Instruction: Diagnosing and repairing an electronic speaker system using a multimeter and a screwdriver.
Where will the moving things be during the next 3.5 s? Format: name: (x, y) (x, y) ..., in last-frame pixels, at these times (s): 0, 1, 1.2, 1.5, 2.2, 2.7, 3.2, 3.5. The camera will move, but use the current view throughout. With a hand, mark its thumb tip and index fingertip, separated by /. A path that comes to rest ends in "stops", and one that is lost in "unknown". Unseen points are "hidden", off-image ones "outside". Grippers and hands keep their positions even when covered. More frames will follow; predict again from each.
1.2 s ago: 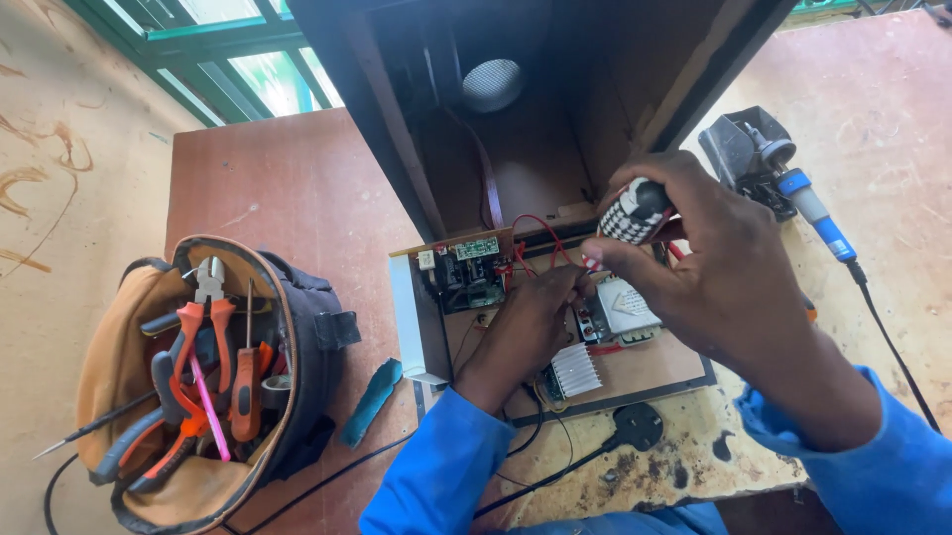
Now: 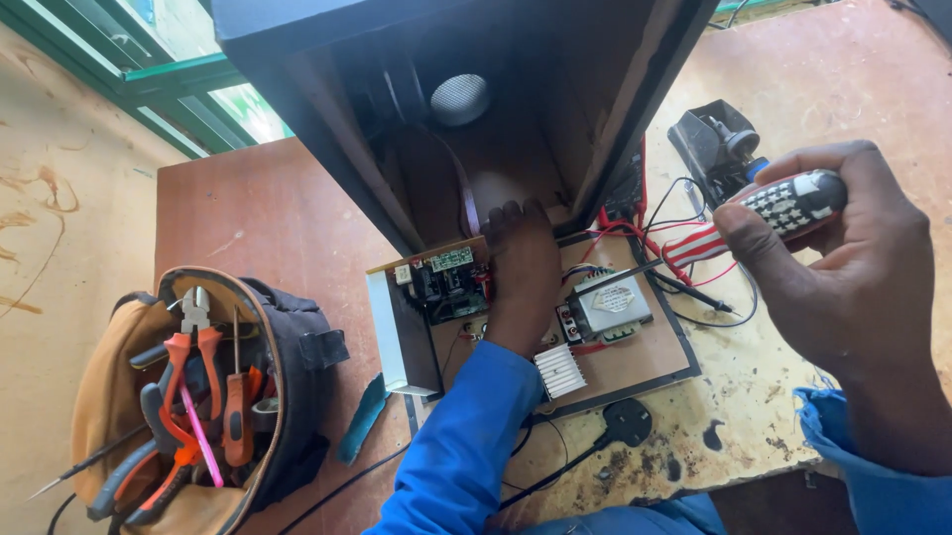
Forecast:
stars-and-stripes screwdriver: (714, 241) (711, 239) (708, 238) (710, 239) (710, 244) (718, 253) (682, 289) (668, 288)
left hand: (532, 236)/(534, 227) (534, 212)/(538, 208) (537, 220)/(549, 213) (534, 222)/(534, 223) (536, 218)/(532, 207) (533, 301)/(538, 314) (493, 364)/(491, 365) (476, 356)/(483, 364)
right hand: (719, 210)/(768, 185) (721, 207)/(765, 176) (720, 209)/(765, 176) (728, 206)/(767, 176) (724, 216)/(767, 180) (766, 240)/(777, 204) (731, 268)/(721, 238) (715, 275)/(706, 244)

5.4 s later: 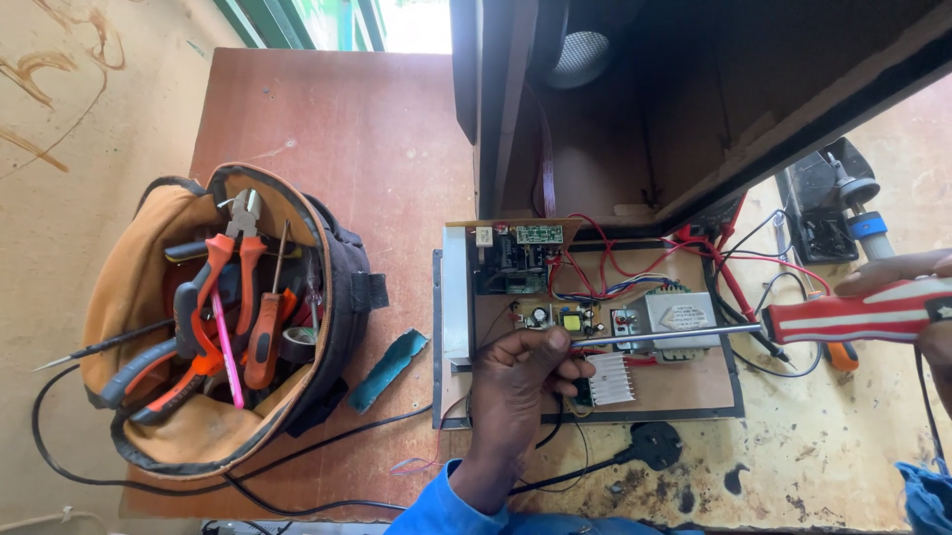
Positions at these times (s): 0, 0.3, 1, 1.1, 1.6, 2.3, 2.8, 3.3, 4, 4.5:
stars-and-stripes screwdriver: hidden hidden (739, 306) (700, 311) (635, 317) (631, 309) (628, 304) (618, 304) (592, 310) (587, 321)
left hand: (564, 333)/(568, 348) (565, 326)/(570, 343) (542, 383)/(516, 346) (544, 389)/(513, 349) (524, 387)/(511, 361) (532, 398)/(511, 351) (540, 405)/(506, 347) stops

